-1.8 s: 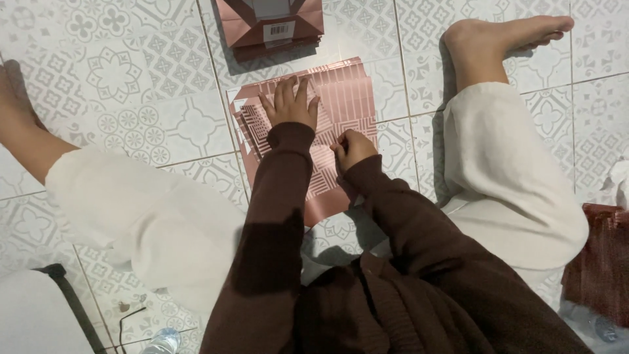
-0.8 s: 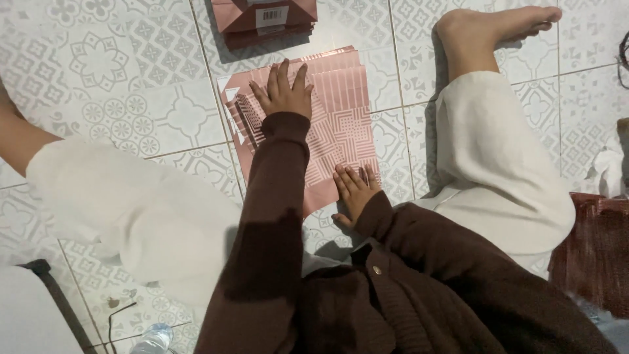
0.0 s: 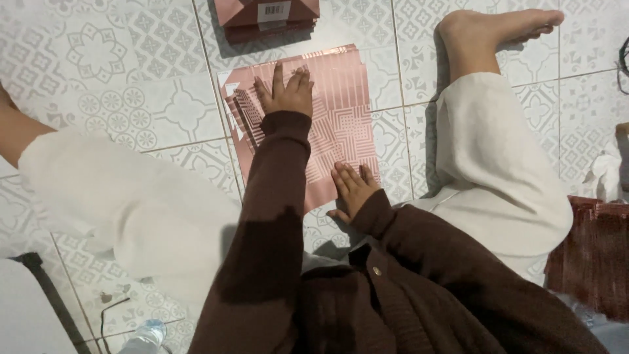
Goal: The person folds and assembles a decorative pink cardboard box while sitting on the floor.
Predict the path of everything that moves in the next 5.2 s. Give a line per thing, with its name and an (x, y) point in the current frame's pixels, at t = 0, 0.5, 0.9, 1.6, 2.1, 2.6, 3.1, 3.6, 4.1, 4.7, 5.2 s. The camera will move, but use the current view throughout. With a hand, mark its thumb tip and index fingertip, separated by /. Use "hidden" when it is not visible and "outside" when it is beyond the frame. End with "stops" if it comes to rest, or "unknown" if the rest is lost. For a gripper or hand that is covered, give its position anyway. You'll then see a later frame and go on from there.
pink patterned cardboard box: (310, 134) (311, 131) (313, 133) (293, 134) (296, 137) (298, 138) (297, 139) (291, 136) (289, 127) (295, 131) (296, 132)
left hand: (314, 83)/(307, 71) (339, 122)/(307, 74) (327, 153)/(307, 80) (258, 123)/(252, 121) (258, 132)/(258, 129) (261, 134)/(258, 129) (257, 137)/(250, 136) (266, 153)/(253, 146) (265, 155)/(249, 147) (265, 146)/(256, 145) (261, 134)/(253, 125)
right hand: (330, 209)/(333, 165) (343, 205)/(334, 169) (359, 223)/(336, 182) (347, 208)/(334, 185) (298, 166)/(282, 148) (247, 128)/(232, 106) (250, 125)/(237, 106) (235, 129)/(223, 96) (241, 114)/(226, 89) (249, 123)/(236, 95) (252, 121)/(241, 95)

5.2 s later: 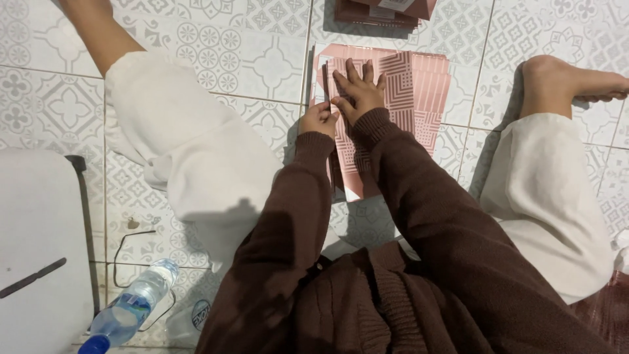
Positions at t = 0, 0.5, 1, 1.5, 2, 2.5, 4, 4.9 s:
pink patterned cardboard box: (371, 125) (371, 123) (372, 121) (371, 121) (368, 117) (368, 117) (363, 117) (356, 115)
left hand: (334, 117)/(327, 107) (334, 121)/(329, 108) (329, 121)/(329, 108) (325, 116)/(319, 97) (330, 120)/(312, 94) (341, 151)/(304, 110) (333, 107)/(329, 82) (335, 100)/(323, 69)
right hand: (334, 101)/(333, 74) (332, 100)/(330, 76) (336, 102)/(325, 68) (333, 89)/(325, 62) (327, 90)/(325, 58) (334, 92)/(334, 78) (329, 113)/(330, 77) (326, 164)/(335, 130)

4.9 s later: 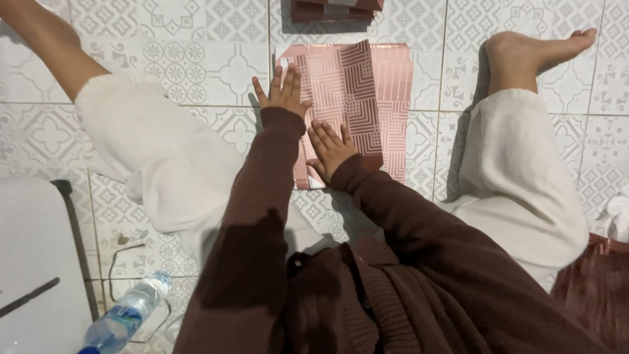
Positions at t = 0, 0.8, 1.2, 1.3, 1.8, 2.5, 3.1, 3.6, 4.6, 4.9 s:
pink patterned cardboard box: (332, 110) (329, 97) (333, 94) (334, 95) (325, 92) (328, 93) (334, 83) (345, 92) (386, 161) (375, 149)
left hand: (311, 98)/(296, 70) (303, 86)/(295, 59) (305, 83)/(297, 55) (305, 83)/(298, 55) (306, 78)/(294, 54) (307, 78)/(292, 53) (303, 77)/(277, 59) (309, 140)/(304, 138) (414, 186)/(367, 138) (406, 176)/(399, 174)
right hand: (309, 161)/(313, 126) (305, 172)/(309, 136) (314, 199)/(310, 160) (316, 199)/(310, 163) (308, 162)/(308, 130) (345, 126)/(354, 93) (370, 138)/(395, 103) (383, 145)/(387, 147) (414, 187)/(463, 163) (433, 177)/(439, 161)

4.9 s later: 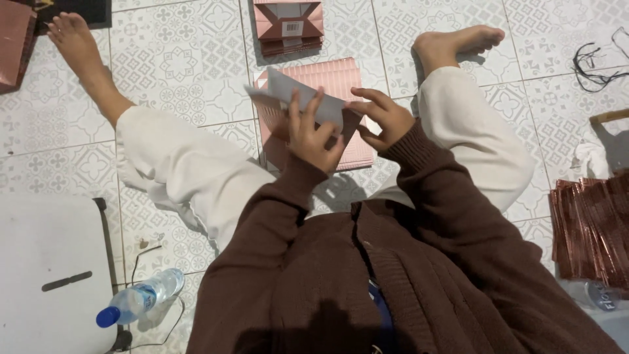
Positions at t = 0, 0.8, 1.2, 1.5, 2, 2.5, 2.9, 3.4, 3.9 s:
pink patterned cardboard box: (307, 110) (313, 95) (310, 95) (306, 93) (302, 95) (294, 94) (284, 103) (281, 104) (293, 96)
left hand: (343, 133)/(334, 129) (319, 145)/(313, 136) (323, 137)/(320, 137) (316, 112)/(318, 120) (304, 129)/(317, 119) (306, 114)/(307, 97) (320, 133)/(319, 112) (319, 130)/(315, 118) (333, 115)/(327, 109)
right hand: (360, 125)/(348, 102) (347, 115)/(342, 109) (342, 112)/(339, 109) (328, 126)/(332, 114) (322, 125)/(325, 116) (324, 118)/(328, 116) (324, 124)/(332, 116) (322, 122)/(329, 111) (331, 121)/(339, 117)

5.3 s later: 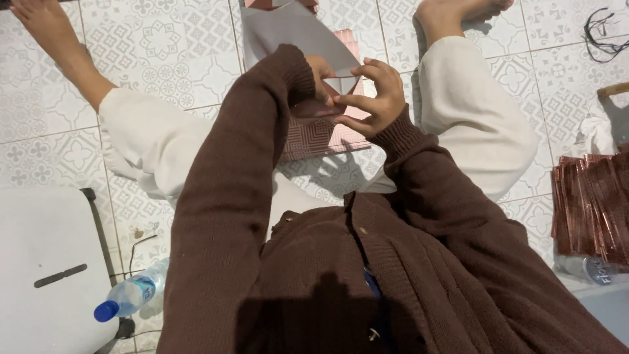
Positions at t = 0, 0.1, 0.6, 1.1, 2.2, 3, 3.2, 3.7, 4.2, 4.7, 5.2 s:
pink patterned cardboard box: (307, 71) (305, 71) (308, 71) (303, 71) (296, 73) (288, 76) (284, 81) (288, 81) (291, 81) (293, 86) (306, 93)
left hand: (324, 103)/(330, 94) (324, 102)/(327, 93) (323, 100)/(330, 96) (312, 103)/(313, 98) (316, 105)/(318, 107) (323, 109)/(321, 110) (330, 110)/(322, 104) (319, 70)/(320, 59) (327, 56)/(322, 61) (336, 59)/(332, 61) (329, 60)/(322, 33)
right hand: (332, 111)/(339, 94) (332, 108)/(338, 93) (333, 106)/(340, 101) (336, 97)/(345, 101) (313, 112)/(324, 99) (341, 96)/(349, 86) (341, 93)/(347, 88) (341, 97)/(346, 91) (342, 95)/(348, 95) (346, 76)/(346, 82) (355, 82)/(354, 82)

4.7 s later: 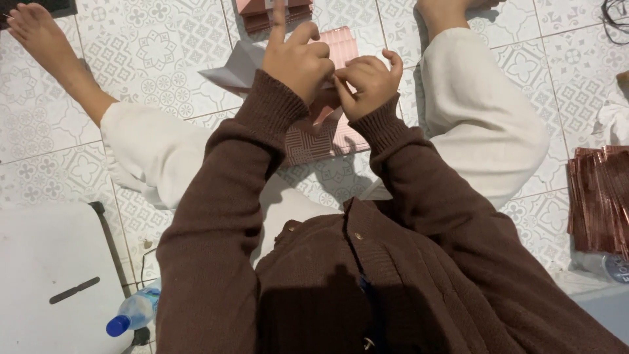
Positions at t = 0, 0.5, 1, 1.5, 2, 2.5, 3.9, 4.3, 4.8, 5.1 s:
pink patterned cardboard box: (285, 90) (299, 97) (290, 87) (290, 81) (290, 81) (292, 81) (274, 95) (271, 101) (279, 97) (280, 86)
left hand: (328, 60)/(324, 62) (320, 63)/(310, 35) (287, 112)/(280, 101) (290, 108)/(288, 101) (293, 107)/(291, 104) (298, 94)/(298, 107) (318, 136)/(309, 125) (309, 130)/(309, 136) (304, 140)/(300, 112) (305, 114)/(298, 119)
right hand: (338, 78)/(338, 83) (349, 82)/(348, 82) (340, 91)/(342, 86) (309, 109)/(309, 103) (310, 110)/(310, 109) (313, 111)/(315, 113) (321, 116)/(328, 117) (318, 116)/(329, 113) (332, 120)/(335, 111) (309, 140)/(316, 125)

